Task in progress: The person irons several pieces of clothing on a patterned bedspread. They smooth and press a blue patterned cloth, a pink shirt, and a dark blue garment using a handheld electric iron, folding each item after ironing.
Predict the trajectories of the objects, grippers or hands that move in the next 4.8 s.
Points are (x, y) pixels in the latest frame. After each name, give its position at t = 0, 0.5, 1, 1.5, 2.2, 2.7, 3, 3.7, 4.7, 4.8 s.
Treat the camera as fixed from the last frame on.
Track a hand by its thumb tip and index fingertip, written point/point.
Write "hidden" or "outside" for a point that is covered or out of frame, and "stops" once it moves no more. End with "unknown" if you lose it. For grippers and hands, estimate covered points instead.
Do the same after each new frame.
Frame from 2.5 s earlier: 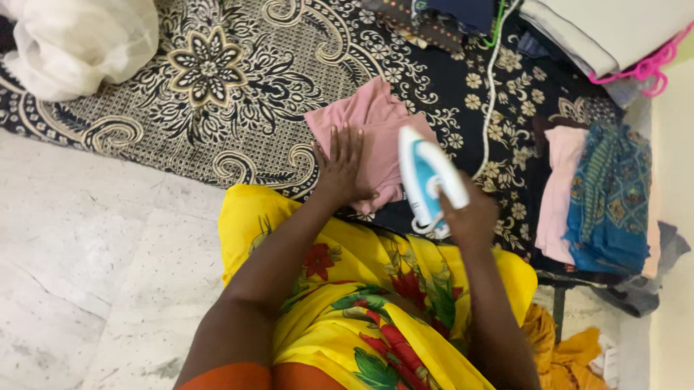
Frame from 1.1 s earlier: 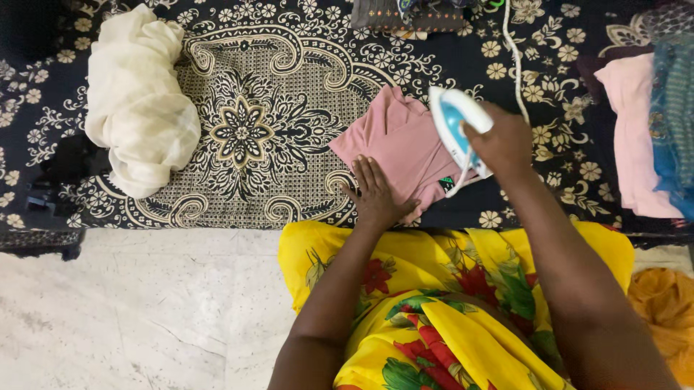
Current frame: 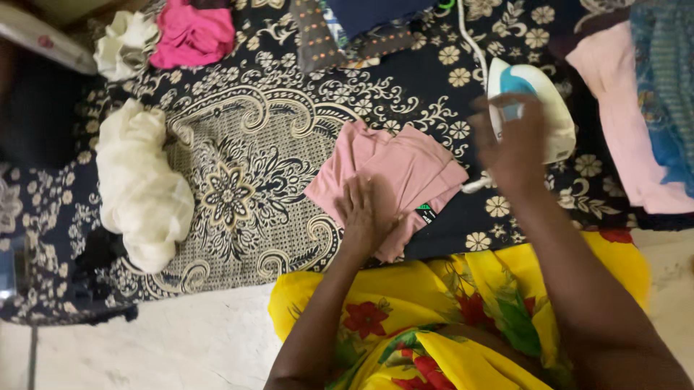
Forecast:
folded dusty pink shirt: (388, 186) (388, 188) (388, 188) (377, 190) (360, 187) (361, 185) (367, 183) (369, 184) (383, 178) (387, 178)
left hand: (404, 214)/(367, 175) (436, 197)/(421, 167) (428, 195)/(407, 165) (295, 186)/(303, 171) (291, 185)/(305, 168) (292, 179)/(308, 166) (297, 173)/(315, 162) (308, 176)/(323, 163) (410, 184)/(388, 159) (407, 187)/(389, 160)
right hand: (478, 124)/(491, 107) (455, 168)/(465, 166) (425, 171)/(429, 168) (453, 147)/(456, 140) (413, 157)/(415, 149) (417, 163)/(425, 142) (440, 171)/(454, 150) (365, 182)/(360, 158) (415, 160)/(411, 139) (404, 175)/(401, 152)

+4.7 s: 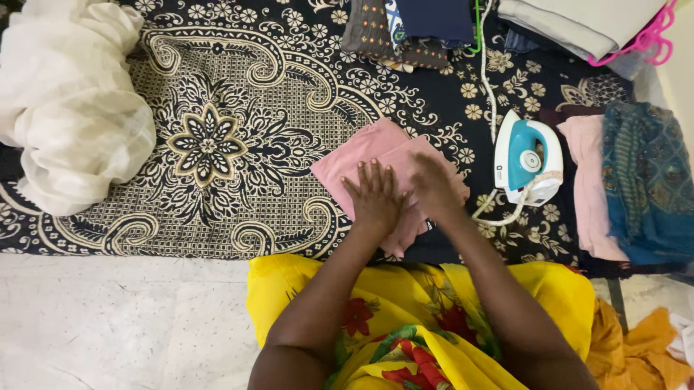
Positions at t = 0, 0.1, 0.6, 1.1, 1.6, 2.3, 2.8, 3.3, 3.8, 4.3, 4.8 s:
white and teal electric iron: (528, 159) (528, 159) (528, 159) (528, 159) (528, 159) (497, 150) (471, 155) (407, 173) (459, 141) (398, 131) (438, 147)
folded dusty pink shirt: (390, 179) (392, 180) (395, 182) (396, 183) (402, 169) (408, 160) stops
left hand: (404, 193)/(387, 165) (399, 196)/(386, 166) (368, 166)/(365, 156) (372, 169)/(364, 141) (408, 216)/(393, 168) (409, 225)/(406, 193) (407, 225)/(404, 196) (385, 198)/(355, 163) (392, 201)/(357, 160) (390, 201)/(353, 161) (385, 199)/(348, 158)
right hand: (418, 172)/(416, 152) (401, 183)/(401, 162) (441, 169)/(448, 160) (439, 165)/(432, 147) (446, 154)/(456, 141) (500, 168)/(515, 161) (475, 170)/(493, 160) (421, 185)/(436, 160) (458, 144)/(476, 136) (408, 141)/(424, 125) (440, 159)/(458, 146)

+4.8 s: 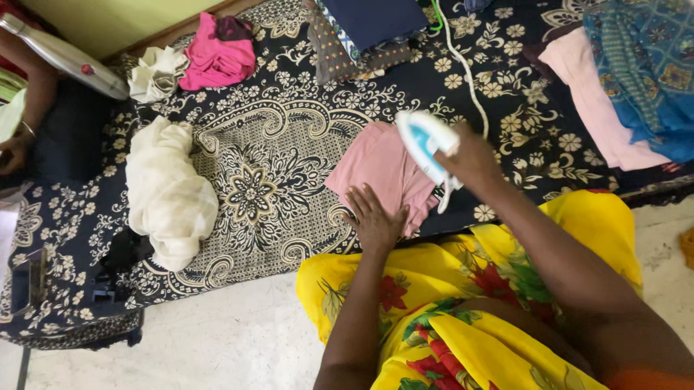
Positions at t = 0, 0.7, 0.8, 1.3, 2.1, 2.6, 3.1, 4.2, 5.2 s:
white and teal electric iron: (429, 145) (491, 119) (495, 116) (522, 97) (521, 113) (527, 96) (528, 102) (526, 102) (439, 173)
folded dusty pink shirt: (385, 175) (400, 173) (397, 174) (416, 165) outside outside (491, 126) stops
folded navy garment with blue patterned layer: (373, 22) (373, 22) (373, 22) (373, 22) (373, 22) (373, 22) (373, 22) outside (417, 182)
left hand: (407, 207)/(362, 185) (381, 205)/(339, 199) (363, 200)/(337, 202) (394, 182)/(371, 173) (620, 149)/(656, 96) (634, 126)/(672, 86) (386, 55)/(377, 43) outside (434, 240)/(375, 193)
right hand: (435, 155)/(451, 136) (493, 130)/(515, 118) (495, 126)/(518, 116) (494, 118)/(523, 102) (469, 129)/(491, 113) (492, 128)/(518, 113) (498, 132)/(524, 117) (506, 135)/(524, 120) (463, 202)/(458, 173)

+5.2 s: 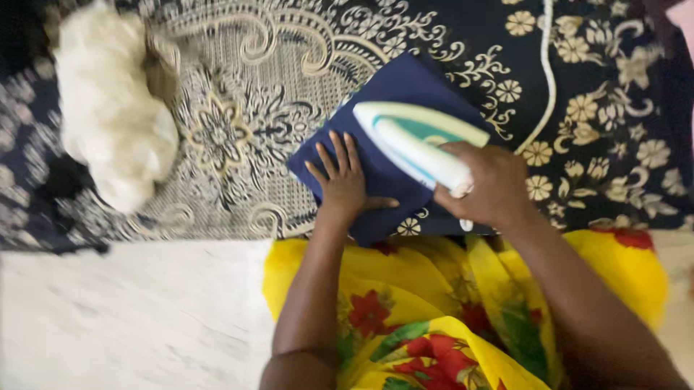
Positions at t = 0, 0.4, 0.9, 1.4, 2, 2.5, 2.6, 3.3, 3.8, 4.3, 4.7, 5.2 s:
white and teal electric iron: (421, 143) (445, 110) (397, 150) (432, 109) (456, 85) (413, 131) (436, 97) (432, 109) (405, 147) (451, 89) (416, 137) (420, 136)
folded navy garment with blue patterned layer: (390, 146) (360, 170) stops
left hand: (399, 206)/(342, 137) (389, 189)/(343, 116) (399, 187)/(337, 127) (401, 185)/(340, 120) (405, 185)/(349, 116) (403, 186)/(347, 118) (403, 187)/(347, 118) (399, 186)/(344, 117) (398, 178)/(342, 114) stops
right hand: (442, 180)/(446, 142) (464, 121)/(467, 84) (432, 159)/(412, 123) (467, 127)/(455, 86) (478, 92)/(473, 52) (451, 138)/(431, 103) (468, 106)/(455, 64) (467, 119)/(453, 79) (445, 153)/(427, 122) (475, 102)/(467, 62) (450, 144)/(432, 112) (455, 147)/(440, 106)

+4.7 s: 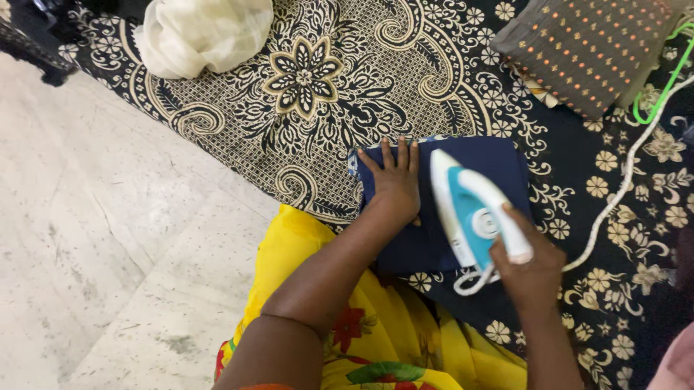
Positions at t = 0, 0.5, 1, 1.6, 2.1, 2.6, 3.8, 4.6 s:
white and teal electric iron: (477, 213) (480, 215) (459, 226) (497, 206) (499, 204) (501, 205) (498, 203) (534, 186)
left hand: (416, 225)/(414, 142) (417, 222)/(415, 141) (409, 220)/(410, 140) (418, 211)/(409, 139) (418, 212)/(410, 137) (419, 212)/(410, 138) (418, 211)/(410, 137) (413, 216)/(412, 136)
right hand: (497, 239)/(508, 208) (499, 244)/(517, 209) (458, 279)/(507, 226) (501, 243)/(549, 222) (501, 256)/(553, 216) (514, 262)/(566, 213) (501, 253)/(555, 215) (518, 228)/(573, 214)

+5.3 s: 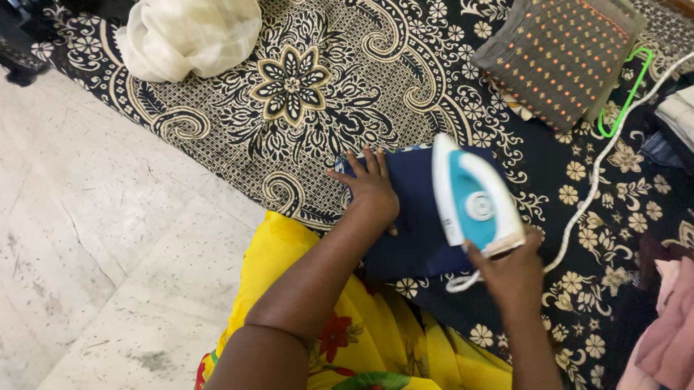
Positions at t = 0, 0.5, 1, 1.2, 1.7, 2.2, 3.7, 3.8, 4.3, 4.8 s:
white and teal electric iron: (474, 199) (461, 206) (512, 200) (525, 205) (455, 209) (573, 234) (555, 241) (554, 245) (550, 260) (550, 260)
folded navy garment with blue patterned layer: (423, 212) (423, 212) (423, 212) (423, 212) (423, 212) (447, 226) (536, 239) (523, 246) (512, 250) (539, 264)
left hand: (392, 236)/(381, 152) (393, 235)/(381, 154) (392, 235)/(379, 154) (392, 234)/(380, 154) (391, 218)/(378, 148) (398, 198)/(388, 163) (382, 271)/(390, 243) (383, 293)/(369, 277) (371, 247)/(397, 215) (370, 233)/(396, 217)
right hand: (468, 247)/(521, 231) (461, 254)/(513, 236) (496, 243)/(547, 232) (504, 236)/(552, 229) (452, 255)/(497, 236) (544, 258)/(595, 265) (529, 266)/(568, 265) (530, 270)/(574, 270) (473, 298)/(481, 264) (475, 290)/(478, 268)

